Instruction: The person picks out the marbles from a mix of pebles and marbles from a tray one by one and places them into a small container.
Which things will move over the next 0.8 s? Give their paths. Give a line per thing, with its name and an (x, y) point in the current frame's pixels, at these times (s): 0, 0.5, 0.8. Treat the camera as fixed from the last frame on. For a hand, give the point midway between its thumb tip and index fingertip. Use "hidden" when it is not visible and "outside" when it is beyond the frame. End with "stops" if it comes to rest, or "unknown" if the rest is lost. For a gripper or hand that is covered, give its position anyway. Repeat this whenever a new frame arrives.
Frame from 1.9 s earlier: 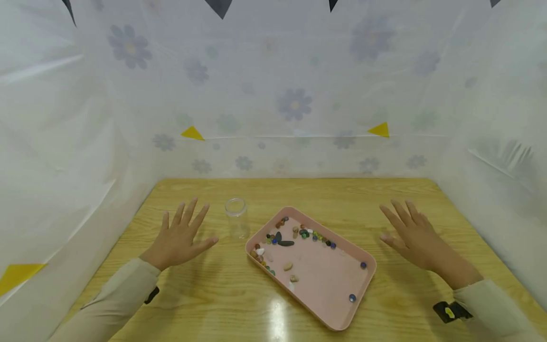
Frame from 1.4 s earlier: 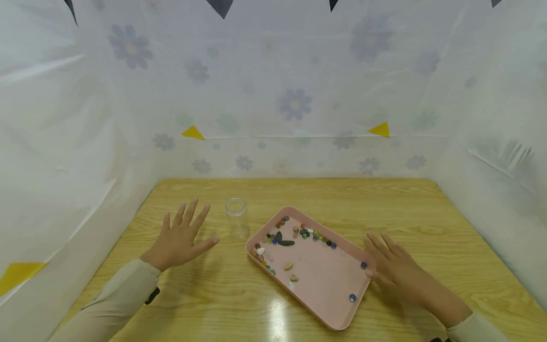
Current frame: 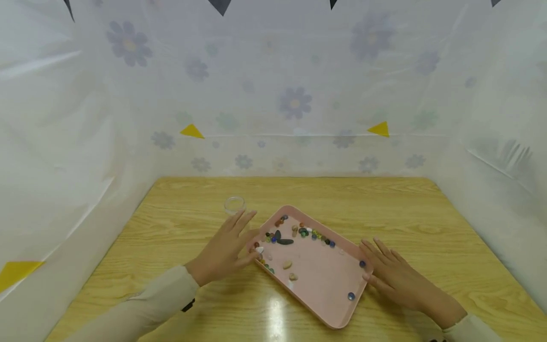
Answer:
left hand: (262, 243) (271, 258) (271, 264)

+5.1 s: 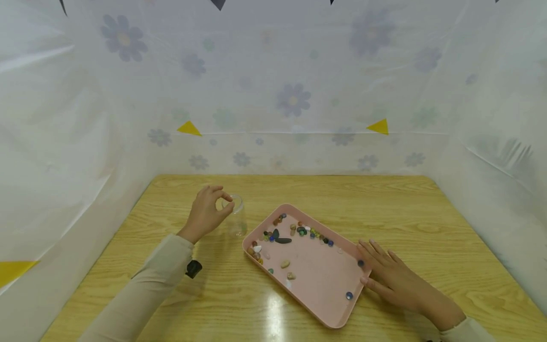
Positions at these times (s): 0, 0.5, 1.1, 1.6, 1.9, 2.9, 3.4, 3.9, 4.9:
blue glass marble: (272, 238) (272, 238) (272, 238) (272, 238) (272, 238) (272, 238) (273, 234) (261, 207) (233, 199)
left hand: (235, 204) (241, 202) (271, 253) (276, 272) (277, 269) (274, 240) (277, 236) (264, 210) (237, 202)

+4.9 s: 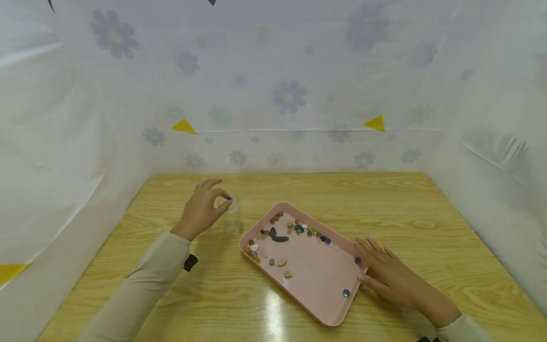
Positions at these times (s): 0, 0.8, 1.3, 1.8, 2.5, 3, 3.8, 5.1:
blue glass marble: (229, 199) (239, 222) stops
left hand: (232, 201) (233, 202) (238, 203) (255, 233) (263, 235) (257, 241) (258, 243) (266, 228)

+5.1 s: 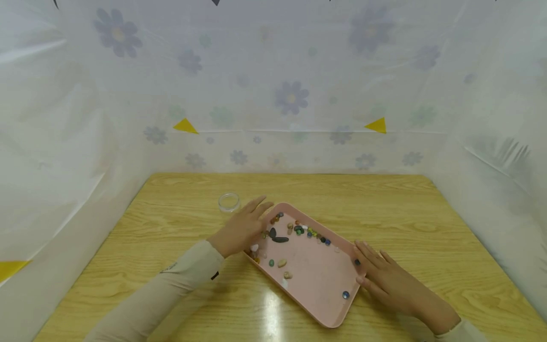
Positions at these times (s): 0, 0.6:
left hand: (266, 229) (244, 196)

